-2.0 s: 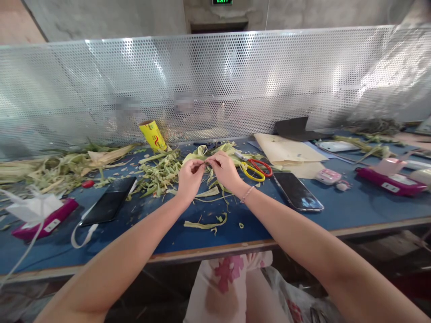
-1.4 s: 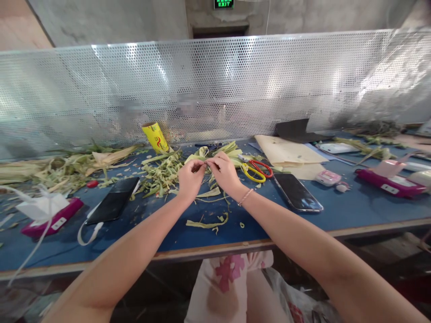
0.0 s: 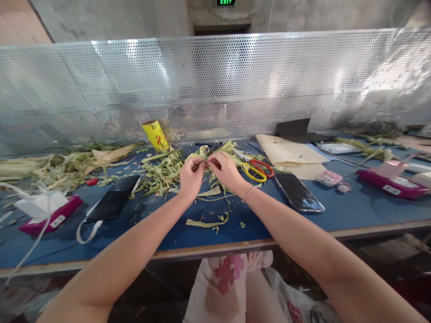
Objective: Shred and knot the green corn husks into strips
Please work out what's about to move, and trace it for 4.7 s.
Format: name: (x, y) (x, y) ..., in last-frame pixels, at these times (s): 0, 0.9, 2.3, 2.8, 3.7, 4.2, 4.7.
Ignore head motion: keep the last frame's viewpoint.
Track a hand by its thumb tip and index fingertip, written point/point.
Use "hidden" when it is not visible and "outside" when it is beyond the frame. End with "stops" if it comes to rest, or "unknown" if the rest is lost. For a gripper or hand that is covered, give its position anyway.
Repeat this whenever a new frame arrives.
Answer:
green corn husk strip bundle: (207, 158) (207, 158) (205, 152) (203, 148) (209, 151) (209, 151) (199, 150)

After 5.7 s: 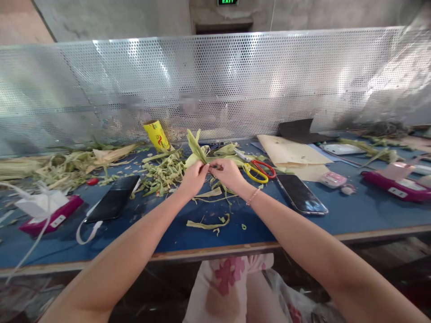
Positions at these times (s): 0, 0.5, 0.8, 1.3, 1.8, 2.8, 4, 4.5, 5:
green corn husk strip bundle: (198, 151) (202, 162) (202, 162) (195, 159) (199, 153) (206, 155) (210, 154) (206, 158) (204, 159)
left hand: (208, 166)/(204, 174) (202, 158)/(199, 168) (202, 158)/(199, 168) (204, 159)/(206, 166) (211, 168)/(209, 172) (209, 163)/(205, 166) (212, 168)/(204, 167) (205, 167)/(200, 164) (209, 169)/(205, 165)
right hand: (209, 168)/(208, 171) (208, 168)/(202, 170) (209, 169)/(202, 169) (215, 169)/(204, 167) (210, 164)/(208, 159) (216, 158)/(216, 155) (214, 160)/(216, 160) (214, 168)/(206, 170) (212, 163)/(211, 163)

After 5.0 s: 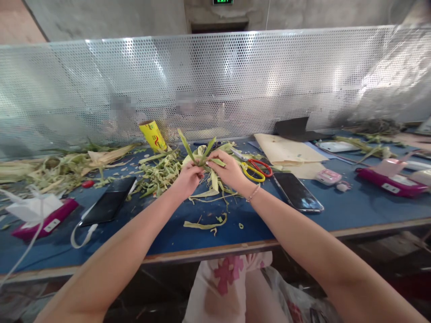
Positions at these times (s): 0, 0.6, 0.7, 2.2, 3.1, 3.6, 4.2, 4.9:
green corn husk strip bundle: (200, 159) (200, 158) (199, 157) (207, 157) (208, 164) (201, 159) (199, 158) (197, 158)
left hand: (205, 169)/(201, 165) (206, 166)/(202, 166) (204, 164)/(200, 166) (205, 167)/(205, 163) (208, 169)/(209, 167) (198, 158)/(200, 159) (194, 155)/(194, 159) (191, 154)/(191, 159)
right hand: (208, 164)/(208, 163) (204, 167)/(209, 163) (204, 167)/(210, 167) (211, 158)/(210, 157) (204, 170)/(195, 170) (211, 157)/(208, 159) (213, 156)/(211, 157) (211, 160)/(210, 161)

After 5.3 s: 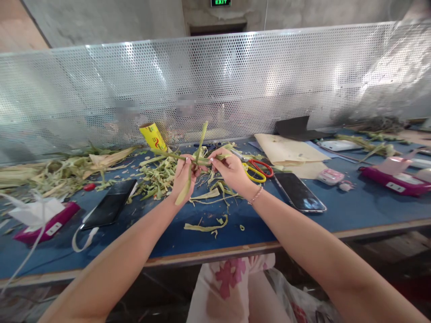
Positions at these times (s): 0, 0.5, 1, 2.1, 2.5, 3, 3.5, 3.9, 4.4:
green corn husk strip bundle: (197, 160) (199, 160) (206, 159) (205, 161) (201, 159) (195, 162) stops
left hand: (191, 156)/(192, 162) (195, 162)/(192, 162) (200, 169)/(200, 168) (202, 170)/(199, 167) (198, 162)/(193, 163) (193, 160)/(192, 165) (196, 165)/(194, 165) (197, 165)/(195, 165) (190, 158)/(196, 162)
right hand: (212, 160)/(211, 161) (213, 164)/(205, 160) (204, 174)/(200, 172) (209, 163)/(210, 161) (205, 168)/(208, 168) (211, 166)/(198, 164) (211, 169)/(193, 162) (212, 174)/(191, 165) (210, 168)/(201, 165)

